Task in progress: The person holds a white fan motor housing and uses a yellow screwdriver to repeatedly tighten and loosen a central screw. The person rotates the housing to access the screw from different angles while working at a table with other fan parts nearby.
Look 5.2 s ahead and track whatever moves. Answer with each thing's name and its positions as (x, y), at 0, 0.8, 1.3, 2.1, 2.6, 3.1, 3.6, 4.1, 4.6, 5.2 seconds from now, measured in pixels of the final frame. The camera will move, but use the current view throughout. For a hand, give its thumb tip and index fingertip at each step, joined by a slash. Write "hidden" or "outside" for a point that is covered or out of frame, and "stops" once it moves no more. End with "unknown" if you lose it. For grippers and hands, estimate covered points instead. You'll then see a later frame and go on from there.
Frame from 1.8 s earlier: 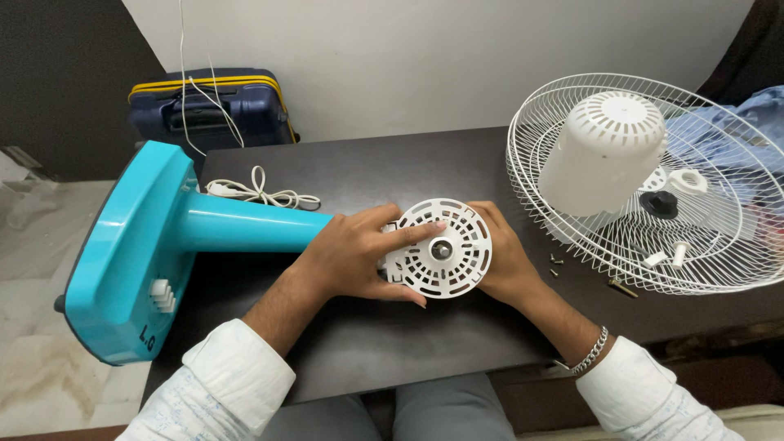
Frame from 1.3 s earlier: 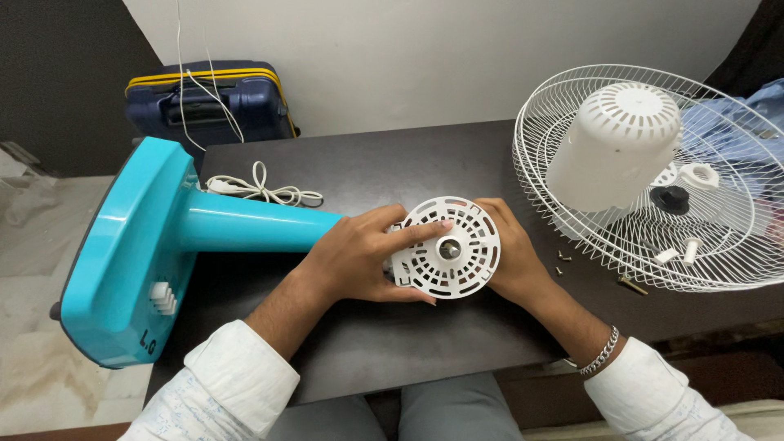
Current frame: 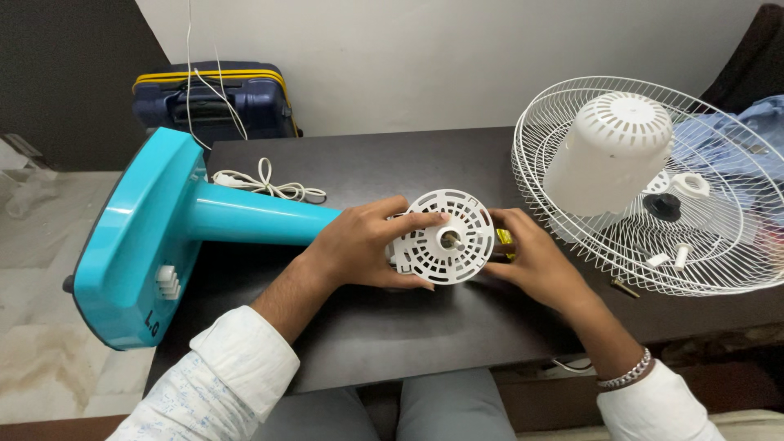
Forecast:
white round slotted motor cover: (446, 238) (455, 257) (457, 261) (455, 253) (451, 251) (452, 249) (455, 231) (455, 225) (452, 239) (453, 240)
left hand: (425, 287)/(444, 218) (430, 309)/(455, 237) (429, 310)/(453, 241) (429, 301)/(448, 237) (428, 302)/(440, 239) (430, 300)/(443, 234) (437, 283)/(440, 219) (436, 280)/(441, 212) (432, 293)/(448, 194) (434, 292)/(445, 206)
right hand: (477, 266)/(481, 213) (465, 289)/(465, 230) (463, 289)/(467, 234) (478, 283)/(479, 225) (528, 240)/(524, 229) (502, 247)/(499, 233) (536, 221)/(527, 216) (464, 295)/(471, 222) (456, 267)/(461, 217) (458, 260)/(465, 220)

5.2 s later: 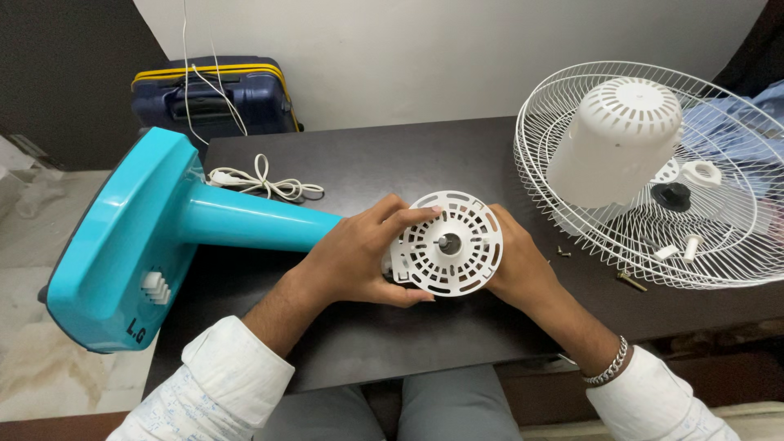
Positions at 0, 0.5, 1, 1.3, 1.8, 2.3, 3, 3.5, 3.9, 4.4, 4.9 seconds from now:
left hand: (430, 300)/(439, 210) (423, 295)/(411, 204) (420, 291)/(414, 201) (416, 291)/(435, 222) (412, 298)/(433, 240) (411, 291)/(432, 243) stops
right hand: (456, 263)/(463, 222) (461, 255)/(464, 225) (460, 254)/(463, 224) (459, 257)/(462, 226) (459, 259)/(463, 229) (464, 261)/(468, 234) (462, 267)/(468, 232) (462, 265)/(466, 230) (472, 287)/(476, 228) (538, 228)/(531, 212) (472, 237)/(467, 218)

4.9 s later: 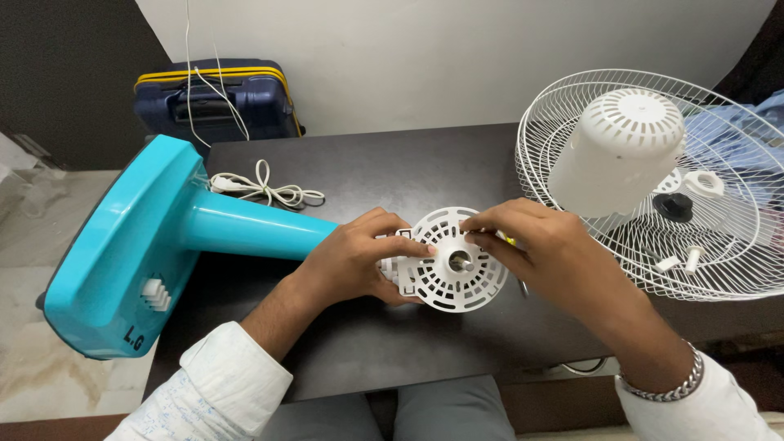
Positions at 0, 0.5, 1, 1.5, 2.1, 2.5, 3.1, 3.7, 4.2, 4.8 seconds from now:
white round slotted motor cover: (456, 260) (455, 259) (453, 259) (454, 258) (455, 232) (460, 221) (488, 232) (482, 230) (486, 233) (455, 237)
left hand: (414, 293)/(431, 253) (414, 293)/(430, 254) (414, 294)/(430, 253) (417, 293)/(432, 251) (417, 297)/(415, 192) (419, 293)/(405, 202) (419, 292)/(407, 198) (416, 293)/(402, 178) (417, 293)/(403, 180) (421, 292)/(397, 173)
right hand: (475, 246)/(470, 227) (468, 249)/(459, 233) (462, 250)/(458, 227) (473, 253)/(465, 222) (481, 218)/(514, 224) (506, 204)/(533, 203) (527, 262)/(569, 262) (512, 243)/(554, 243) (513, 236)/(558, 232) (498, 255)/(527, 261)

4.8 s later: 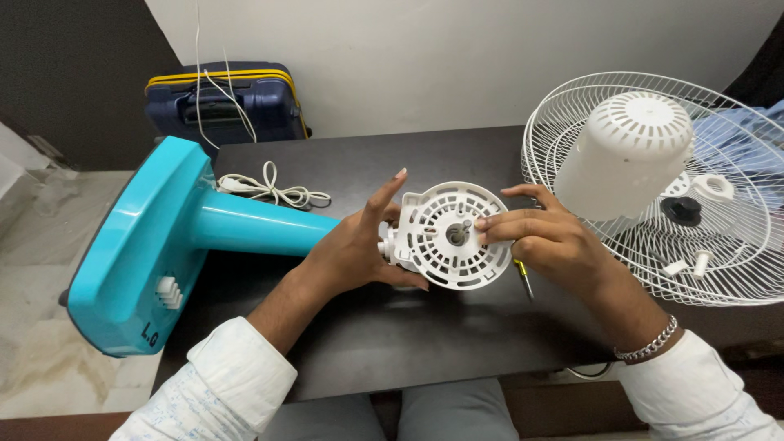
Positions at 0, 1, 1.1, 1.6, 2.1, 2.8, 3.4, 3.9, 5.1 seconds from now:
white round slotted motor cover: (458, 235) (475, 199) (474, 200) (492, 190) (477, 208) (462, 214) (460, 230) (464, 241) (460, 254)
left hand: (424, 290)/(402, 172) (423, 290)/(402, 173) (422, 289)/(401, 171) (423, 288)/(399, 173) (424, 289)/(398, 172) (424, 288)/(399, 173) (423, 290)/(400, 173) (423, 289)/(418, 189) (423, 302)/(428, 231)
right hand: (500, 253)/(529, 260) (517, 197)/(526, 190) (513, 197)/(533, 193) (536, 191)/(557, 194) (518, 203)/(539, 198) (506, 208)/(534, 202) (491, 225)/(521, 218) (470, 289)/(514, 200) (462, 317)/(501, 245)

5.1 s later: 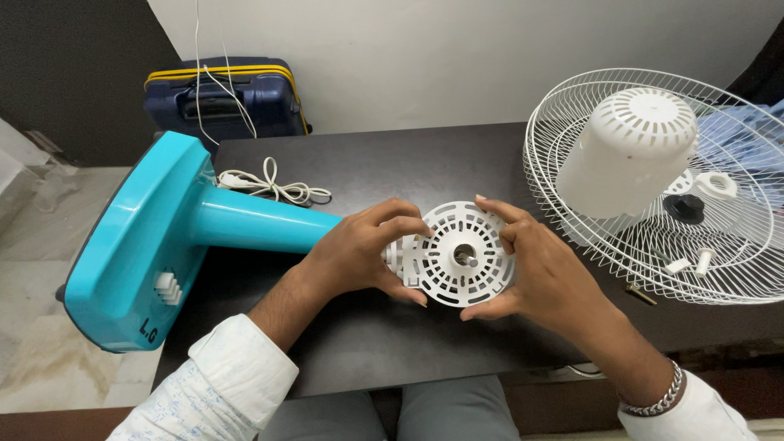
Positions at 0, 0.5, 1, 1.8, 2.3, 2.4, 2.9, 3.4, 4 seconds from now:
white round slotted motor cover: (462, 254) (457, 231) (454, 211) (460, 241) (455, 273) (455, 273) (452, 277) (449, 289) (456, 272)
left hand: (424, 301)/(429, 230) (424, 280)/(420, 213) (428, 255)/(416, 196) (419, 276)/(422, 223) (413, 279)/(428, 269) (414, 278)/(428, 269) (417, 298)/(418, 275) (426, 301)/(453, 267) (428, 287)/(455, 245)
right hand: (463, 316)/(504, 244) (464, 292)/(506, 218) (458, 253)/(491, 205) (472, 283)/(503, 220) (467, 279)/(496, 249) (468, 278)/(498, 250) (468, 283)/(499, 253) (470, 272)/(498, 255) (472, 266)/(508, 247)

